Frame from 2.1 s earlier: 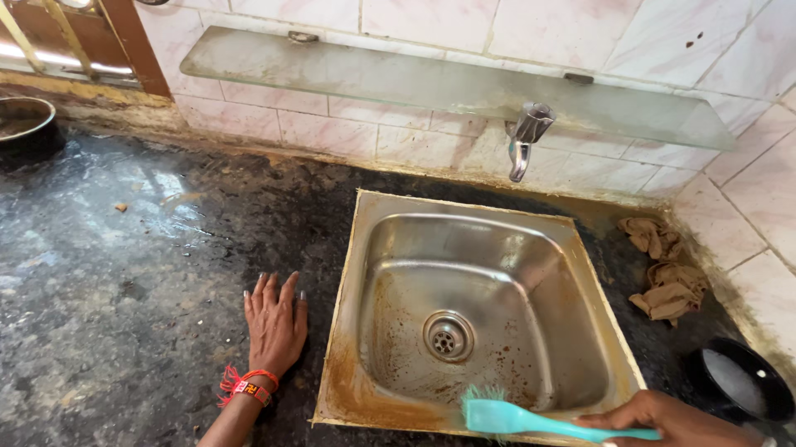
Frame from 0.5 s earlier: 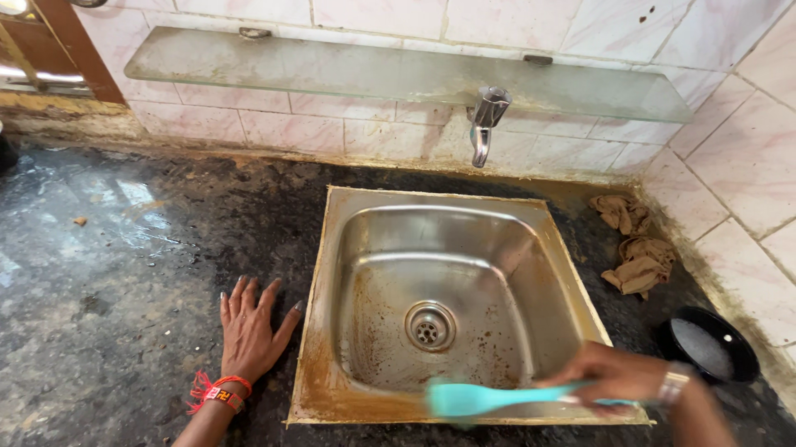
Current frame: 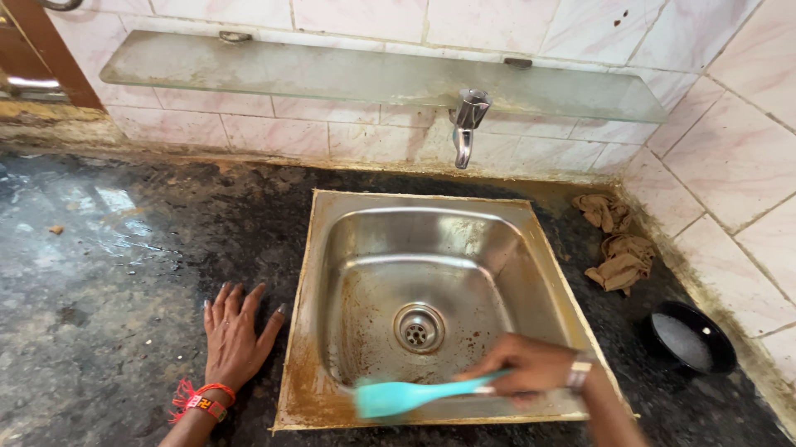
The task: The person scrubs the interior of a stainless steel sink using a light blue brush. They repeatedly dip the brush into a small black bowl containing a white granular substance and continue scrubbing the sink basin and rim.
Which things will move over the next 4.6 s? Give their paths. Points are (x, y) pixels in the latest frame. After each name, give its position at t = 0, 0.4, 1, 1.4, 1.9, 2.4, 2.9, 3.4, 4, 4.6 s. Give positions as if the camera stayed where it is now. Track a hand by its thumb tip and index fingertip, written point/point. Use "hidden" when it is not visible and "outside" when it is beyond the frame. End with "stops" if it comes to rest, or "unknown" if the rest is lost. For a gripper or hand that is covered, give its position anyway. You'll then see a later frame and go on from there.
light blue scrub brush: (438, 391) (434, 394) (403, 388) (588, 402) (428, 365) (526, 367) (400, 369) (423, 371) (416, 361) (574, 403)
right hand: (485, 392)/(459, 385) (489, 394)/(461, 390) (446, 385)/(431, 381) (622, 407)/(596, 394) (457, 358)/(443, 358) (547, 368)/(530, 361) (433, 373)/(420, 367) (448, 380)/(434, 371) (457, 372)/(439, 360) (606, 412)/(581, 397)

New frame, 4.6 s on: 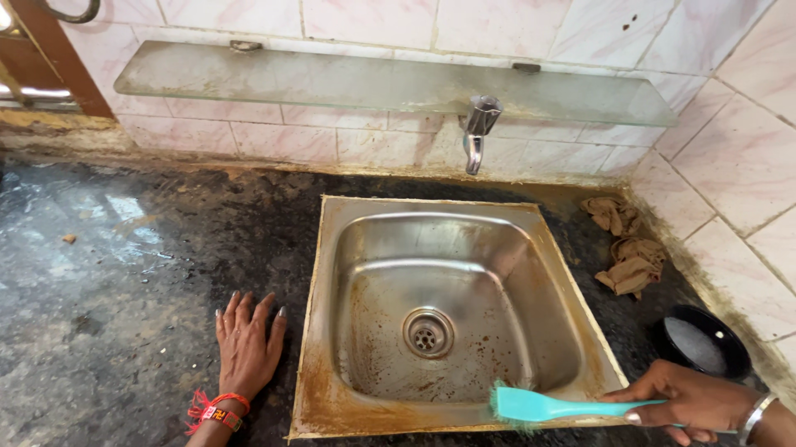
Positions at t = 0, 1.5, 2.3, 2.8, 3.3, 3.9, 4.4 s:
light blue scrub brush: (587, 409) (647, 418) (669, 427) (610, 338) (617, 357) (608, 364) (552, 249)
left hand: (280, 317)/(267, 294) (284, 317)/(271, 293) (313, 280)/(300, 253) (319, 284)/(299, 257) (321, 285)/(296, 255) (320, 285)/(292, 255) (318, 291)/(288, 263)
right hand: (621, 418)/(594, 403) (678, 439)/(655, 419) outside/(685, 432) (627, 362)/(619, 344) (638, 383)/(630, 362) (626, 388)/(620, 365) (565, 261)/(561, 257)

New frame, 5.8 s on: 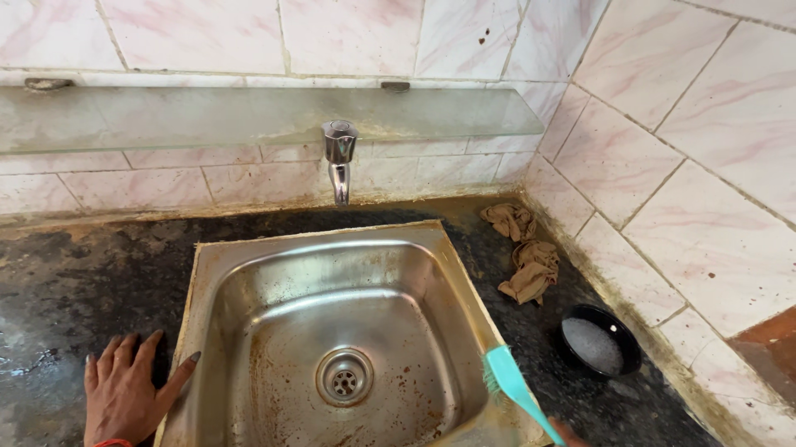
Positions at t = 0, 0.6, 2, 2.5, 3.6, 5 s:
light blue scrub brush: (535, 413) (471, 289) (487, 339) (487, 338) (509, 349) (440, 267)
right hand: (550, 416)/(541, 388) (484, 306)/(478, 292) (503, 366)/(498, 342) (503, 363)/(497, 340) (525, 366)/(519, 348) (449, 283)/(448, 266)

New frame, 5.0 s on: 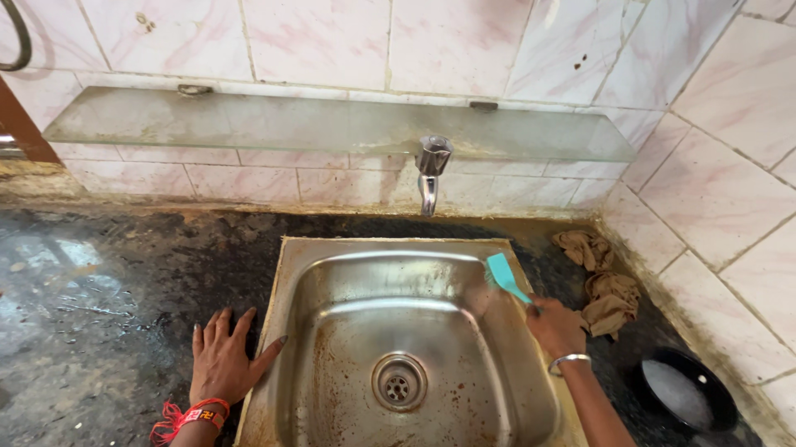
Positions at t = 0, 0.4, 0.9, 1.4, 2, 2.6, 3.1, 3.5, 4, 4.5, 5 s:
light blue scrub brush: (519, 294) (356, 370) (537, 295) (428, 259) (504, 275) (347, 293) (454, 282) (397, 283) (425, 279) (511, 277) (356, 258)
right hand: (527, 312)/(527, 294) (374, 376)/(372, 363) (535, 308)/(533, 280) (427, 269)/(428, 260) (501, 290)/(501, 286) (353, 315)/(353, 295) (448, 305)/(455, 289) (402, 307)/(404, 287) (426, 309)/(429, 290) (507, 287)/(508, 271) (358, 271)/(361, 268)

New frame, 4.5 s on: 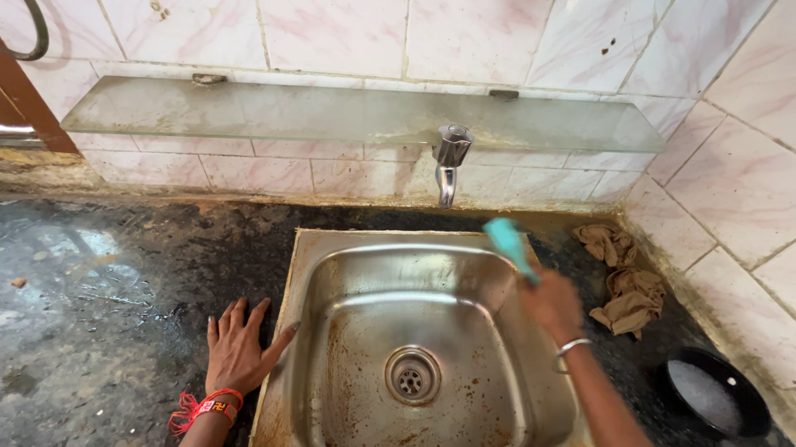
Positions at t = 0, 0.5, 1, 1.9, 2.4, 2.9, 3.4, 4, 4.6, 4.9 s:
light blue scrub brush: (526, 268) (369, 247) (326, 282) (345, 406) (343, 400) outside outside outside (524, 433) (457, 418)
left hand: (291, 330)/(262, 301) (283, 324)/(263, 299) (265, 314)/(250, 290) (219, 302)/(236, 292) (222, 300)/(237, 295) (220, 300)/(235, 295) (225, 301)/(239, 296) (228, 302)/(238, 298) (243, 305)/(240, 304) (246, 308)/(244, 304)
right hand: (522, 279)/(523, 262) (371, 260)/(373, 257) (339, 292)/(333, 292) (371, 425)/(353, 414) (368, 417)/(348, 403) outside outside outside (550, 431)/(527, 427) (481, 408)/(463, 408)

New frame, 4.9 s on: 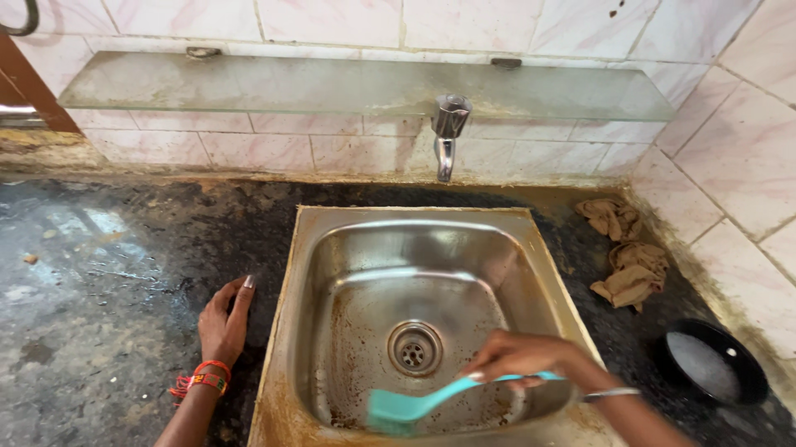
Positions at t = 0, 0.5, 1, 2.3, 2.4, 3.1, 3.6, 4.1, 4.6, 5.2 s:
light blue scrub brush: (454, 389) (358, 378) (363, 389) (360, 372) (360, 380) (362, 348) (359, 322) (355, 303) (347, 313) (344, 302)
right hand: (478, 379)/(461, 380) (369, 382)/(358, 380) (381, 385)/(379, 394) (373, 369)/(370, 380) (379, 379)/(373, 389) (373, 351)/(365, 347) (361, 329)/(357, 318) (353, 311)/(349, 301) (346, 315)/(342, 307) (340, 303)/(337, 297)

